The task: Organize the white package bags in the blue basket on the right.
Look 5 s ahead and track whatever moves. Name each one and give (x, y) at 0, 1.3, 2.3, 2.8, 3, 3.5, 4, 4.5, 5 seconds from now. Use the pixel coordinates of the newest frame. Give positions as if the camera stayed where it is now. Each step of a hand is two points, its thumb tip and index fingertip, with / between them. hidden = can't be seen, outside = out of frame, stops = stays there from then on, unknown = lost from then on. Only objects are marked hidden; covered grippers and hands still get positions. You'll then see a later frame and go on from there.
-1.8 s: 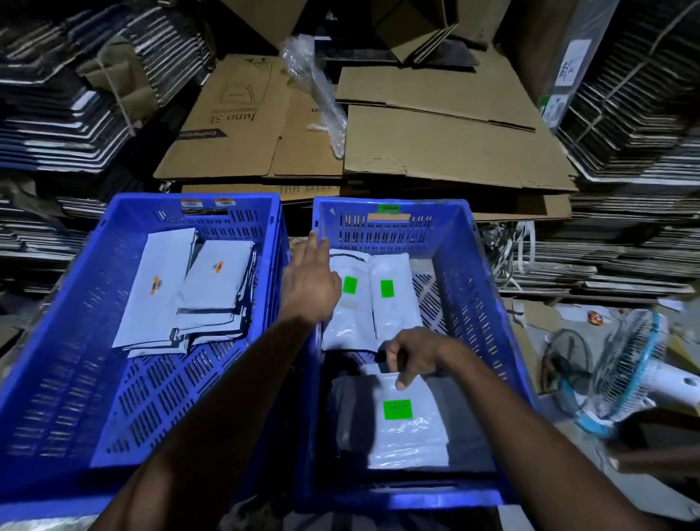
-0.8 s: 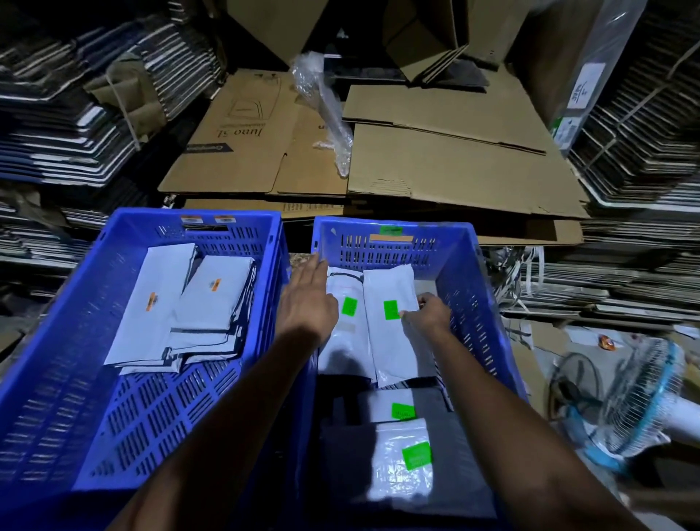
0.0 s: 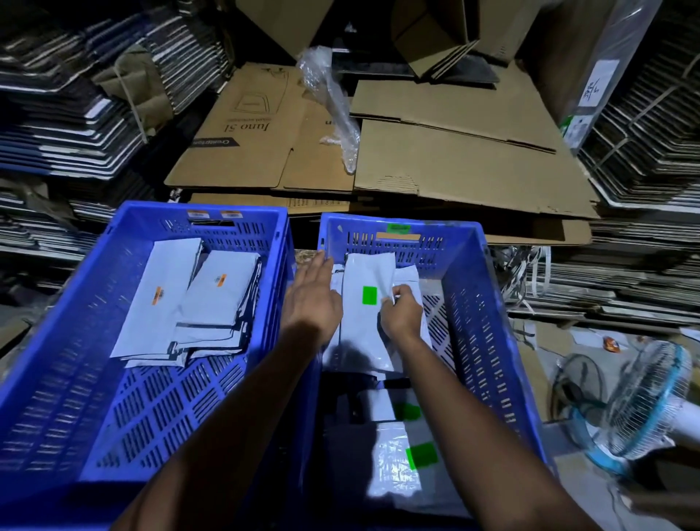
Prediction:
white bag with green label: (369, 312) (390, 471) (390, 471) (390, 471) (390, 471) (391, 419) (355, 316) stops
right hand: (389, 298)/(391, 297) (375, 303)/(383, 278) (379, 330)/(387, 303) (381, 331)/(390, 298) (374, 388)/(387, 382) (406, 395)/(419, 390) (370, 296)/(382, 296) (334, 303)/(342, 278) (329, 311)/(337, 282)

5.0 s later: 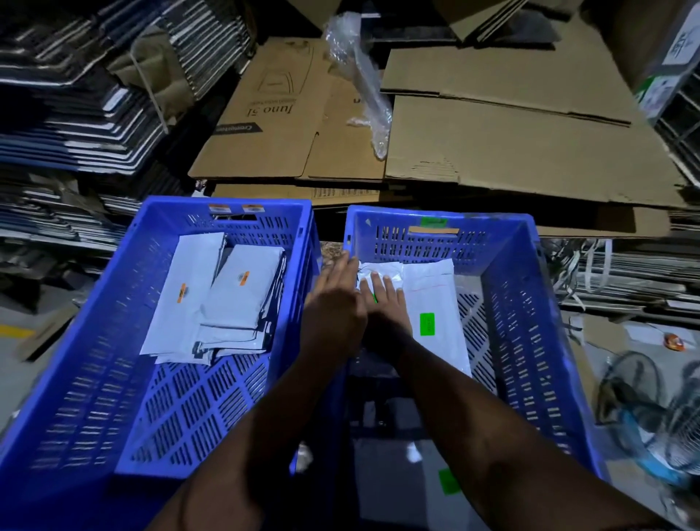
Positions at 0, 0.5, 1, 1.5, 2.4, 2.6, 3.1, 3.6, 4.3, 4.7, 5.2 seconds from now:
white bag with green label: (416, 482) (416, 482) (416, 482) (416, 482) (458, 345) (443, 342) stops
white bag with green label: hidden hidden hidden hidden (449, 496) (449, 496) (449, 496) (449, 496) (442, 498) (441, 484) (437, 372)
right hand: (357, 310)/(366, 279) (362, 342)/(368, 309) (364, 347)/(367, 318) (415, 386)/(414, 388) (473, 315)/(480, 308) (449, 303)/(465, 297) (413, 309)/(421, 281) (412, 307)/(421, 281) (446, 498)/(438, 456) (439, 453)/(444, 450) (456, 337)/(458, 347)

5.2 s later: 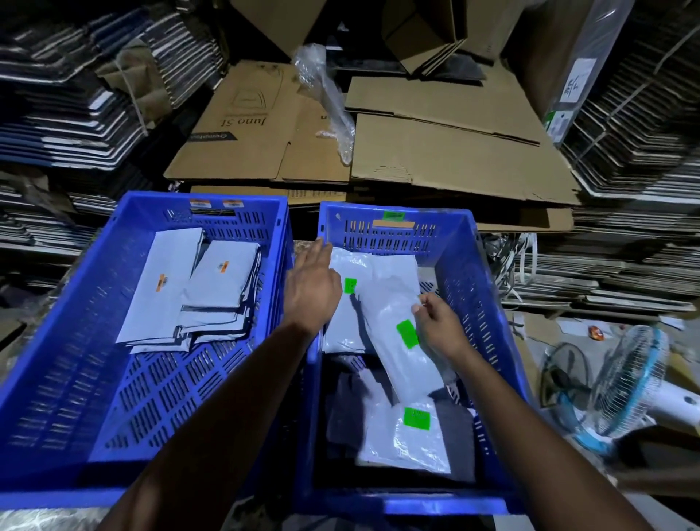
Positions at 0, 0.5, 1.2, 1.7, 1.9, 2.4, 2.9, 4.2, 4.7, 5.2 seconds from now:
white bag with green label: (400, 337) (353, 301) (353, 292) stops
white bag with green label: (407, 434) (407, 434) (407, 434) (407, 434) (407, 434) (407, 434) (400, 434) (399, 296) (401, 303) (401, 303)
left hand: (329, 268)/(326, 239) (325, 269)/(326, 240) (327, 277)/(326, 241) (331, 270)/(327, 242) (328, 269)/(326, 240) (327, 270)/(325, 240) (336, 274)/(331, 245) (366, 296)/(360, 281) (364, 297)/(358, 277) (366, 283)/(359, 261)
right hand: (415, 307)/(417, 314) (366, 276)/(370, 263) (332, 298)/(338, 267) (332, 287)/(338, 262) (336, 306)/(344, 284) (335, 311)/(343, 284) (412, 428)/(409, 403) (383, 302)/(388, 277) (387, 298)/(386, 278) (379, 286)/(383, 265)

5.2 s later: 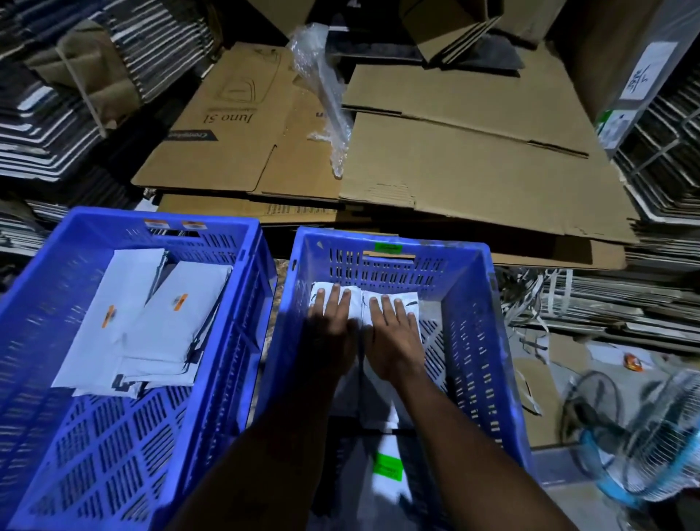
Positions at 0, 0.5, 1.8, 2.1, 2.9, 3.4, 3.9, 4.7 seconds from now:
small white bag with green label: (383, 462) (383, 462) (383, 462) (373, 465) (374, 491) (376, 358) (331, 328) (337, 332)
left hand: (353, 323)/(346, 295) (350, 310)/(342, 281) (357, 379)/(358, 354) (346, 467)/(341, 455) (355, 430)/(344, 444) (356, 372)/(348, 345) (295, 321)/(296, 272) (297, 317)/(294, 276)
right hand: (368, 328)/(377, 300) (376, 324)/(384, 295) (389, 453)/(401, 443) (407, 505)/(397, 483) (412, 470)/(402, 461) (389, 409)/(412, 364) (340, 346)/(361, 334) (310, 344)/(317, 311)

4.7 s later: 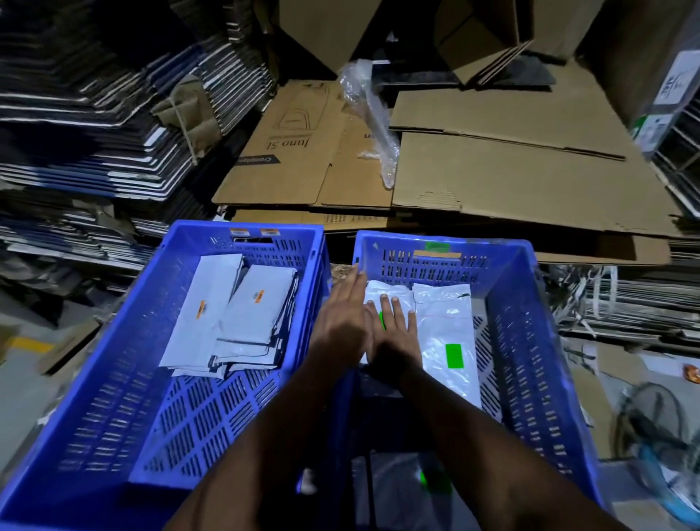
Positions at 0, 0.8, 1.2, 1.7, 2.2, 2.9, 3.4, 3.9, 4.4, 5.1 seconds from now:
white bag with green label: (421, 487) (440, 499) (443, 500) (457, 344) (450, 338) stops
white bag with green label: hidden hidden hidden (439, 500) (439, 500) (439, 500) (439, 500) (438, 508) (428, 341) (388, 329)
left hand: (365, 304)/(361, 270) (376, 308)/(372, 281) (379, 307)/(374, 280) (383, 316)/(382, 292) (402, 321)/(397, 297) (403, 325)/(397, 300) (405, 325)/(408, 290) (383, 318)/(382, 284) (366, 302)/(362, 281) (365, 304)/(361, 280)
right hand: (370, 333)/(373, 306) (463, 505)/(448, 450) (461, 479)/(454, 463) (472, 342)/(486, 338) (427, 338)/(433, 311) (424, 335)/(427, 308) (446, 379)/(454, 384) (460, 506)/(455, 488) (430, 339)/(450, 338) (373, 335)/(375, 305)

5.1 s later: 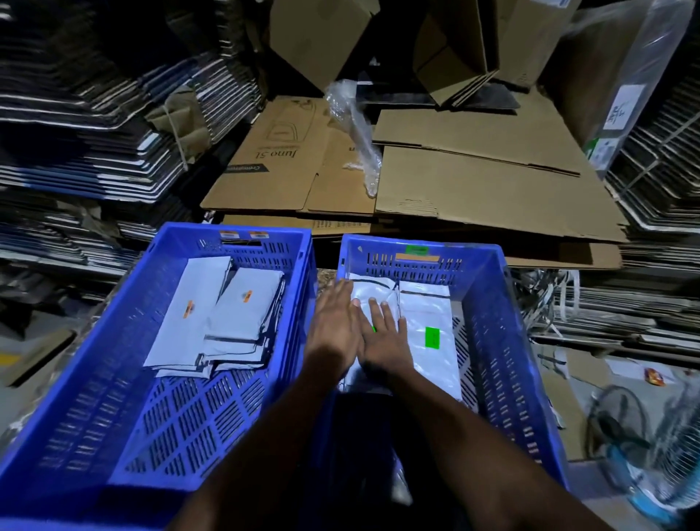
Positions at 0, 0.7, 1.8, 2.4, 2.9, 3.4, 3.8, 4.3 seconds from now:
left hand: (350, 299)/(346, 278) (392, 308)/(383, 282) (389, 323)/(381, 297) (388, 332)/(379, 309) (395, 310)/(384, 276) (287, 352)/(280, 304) (276, 361)/(276, 308) (276, 360)/(267, 324)
right hand: (357, 332)/(359, 304) (403, 323)/(405, 299) (414, 355)/(416, 329) (410, 350)/(413, 322) (406, 332)/(414, 306) (317, 368)/(341, 330) (320, 353)/(346, 317) (311, 381)/(335, 343)

